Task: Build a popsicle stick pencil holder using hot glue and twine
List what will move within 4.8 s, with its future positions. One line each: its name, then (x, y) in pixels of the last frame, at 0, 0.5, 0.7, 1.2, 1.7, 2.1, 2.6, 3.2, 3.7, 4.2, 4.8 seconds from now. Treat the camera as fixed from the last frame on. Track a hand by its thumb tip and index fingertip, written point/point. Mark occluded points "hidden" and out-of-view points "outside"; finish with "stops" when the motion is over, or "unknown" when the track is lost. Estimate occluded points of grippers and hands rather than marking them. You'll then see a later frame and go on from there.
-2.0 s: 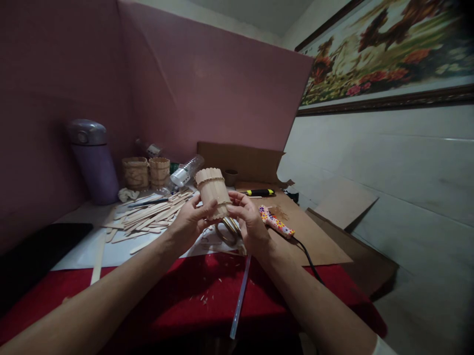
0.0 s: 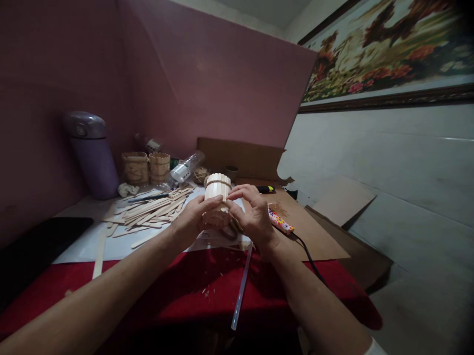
twine-banded popsicle stick holder: (217, 199) (216, 200) (216, 201) (217, 202) (216, 202) (216, 202) (216, 201) (217, 201) (217, 198) (208, 191) (209, 193)
floral-patterned hot glue gun: (278, 221) (278, 221) (278, 221) (278, 221) (278, 221) (278, 221) (278, 221) (278, 221) (278, 221) (266, 213) (290, 197)
right hand: (227, 200)/(228, 204) (224, 203)/(227, 205) (224, 203)/(227, 206) (223, 205)/(224, 207) (225, 202)/(225, 207) (225, 202)/(225, 206) (226, 202)/(226, 205) (226, 204)/(226, 204) (248, 186)/(239, 190) (268, 219)/(269, 213) (284, 213)/(283, 221)

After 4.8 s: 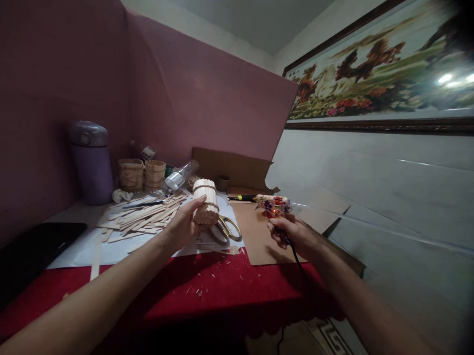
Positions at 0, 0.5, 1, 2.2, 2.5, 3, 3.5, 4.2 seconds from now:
twine-banded popsicle stick holder: (205, 201) (216, 206) (230, 208) (231, 225) (231, 226) (232, 225) (233, 227) (232, 229)
floral-patterned hot glue gun: (274, 206) (270, 217) (268, 218) (258, 216) (258, 216) (269, 215) (272, 232) (261, 227)
left hand: (209, 198)/(213, 203) (221, 210)/(224, 208) (231, 220)/(218, 198) (232, 228)/(228, 217) (232, 226)/(229, 217) (230, 225)/(228, 218) (234, 225)/(231, 217) (235, 226)/(232, 218)
right hand: (270, 220)/(269, 227) (247, 228)/(250, 225) (245, 222)/(244, 215) (242, 229)/(243, 219) (243, 230)/(243, 219) (248, 224)/(249, 219) (272, 238)/(272, 263) (257, 225)/(260, 250)

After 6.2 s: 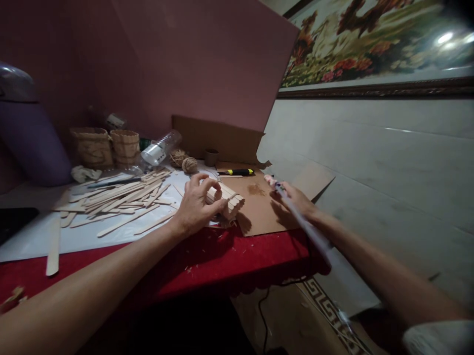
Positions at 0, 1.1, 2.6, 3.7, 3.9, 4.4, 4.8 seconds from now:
floral-patterned hot glue gun: (276, 188) (285, 198) stops
left hand: (224, 200)/(220, 192) (218, 193)/(219, 189) (222, 209)/(224, 181) (224, 211)/(229, 185) (225, 212)/(231, 187) (225, 211)/(230, 187) (222, 214)/(228, 188)
right hand: (269, 194)/(272, 194) (230, 202)/(238, 206) (244, 206)/(232, 199) (234, 195)/(247, 193) (239, 181)/(244, 188) (233, 201)/(244, 196) (241, 178)/(244, 196)

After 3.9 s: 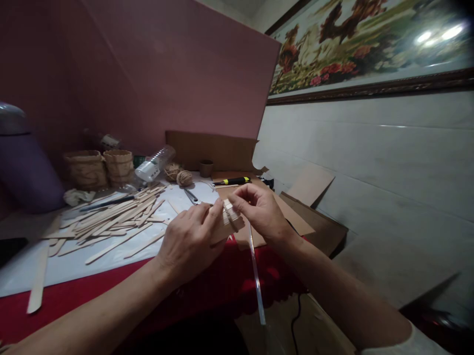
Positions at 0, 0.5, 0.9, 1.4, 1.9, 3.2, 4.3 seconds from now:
twine-banded popsicle stick holder: (224, 216) (222, 216) (222, 216) (221, 217) (219, 216) (220, 219) (198, 209)
left hand: (218, 228)/(222, 202) (218, 227)/(221, 201) (216, 230)/(220, 203) (216, 228)/(221, 202) (218, 228)/(220, 203) (215, 218)/(230, 209) (206, 196)/(205, 193)
right hand: (228, 197)/(235, 202) (223, 217)/(235, 210) (229, 193)/(235, 210) (220, 211)/(234, 212) (222, 211)/(235, 212) (239, 206)/(230, 203) (208, 231)/(217, 207)

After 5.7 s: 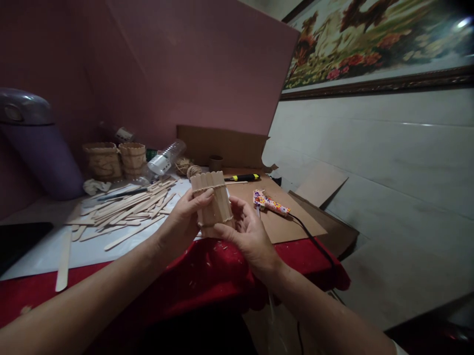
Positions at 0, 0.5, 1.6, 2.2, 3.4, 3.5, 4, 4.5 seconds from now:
right hand: (215, 224)/(227, 199) (220, 222)/(232, 199) (218, 218)/(230, 197) (226, 213)/(235, 194) (228, 206)/(231, 193) (220, 213)/(231, 192) (227, 205)/(229, 192) (212, 227)/(239, 185)

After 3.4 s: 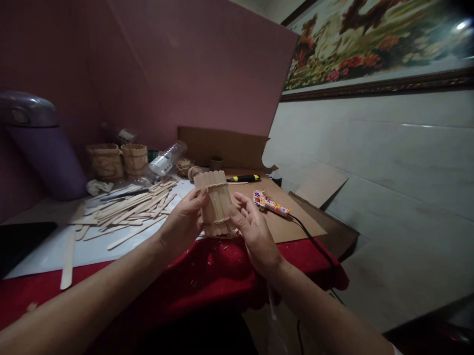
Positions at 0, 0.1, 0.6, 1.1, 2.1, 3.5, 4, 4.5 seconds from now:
left hand: (214, 187)/(222, 186) (214, 187)/(222, 186) (215, 188)/(221, 185) (222, 195)/(221, 183) (220, 195)/(219, 183) (216, 193)/(215, 180) (209, 190)/(215, 180) (210, 190)/(216, 180)
right hand: (228, 206)/(232, 193) (221, 213)/(232, 193) (228, 205)/(229, 193) (213, 227)/(239, 185) (214, 221)/(238, 189) (221, 214)/(240, 191) (226, 215)/(241, 190) (219, 221)/(245, 187)

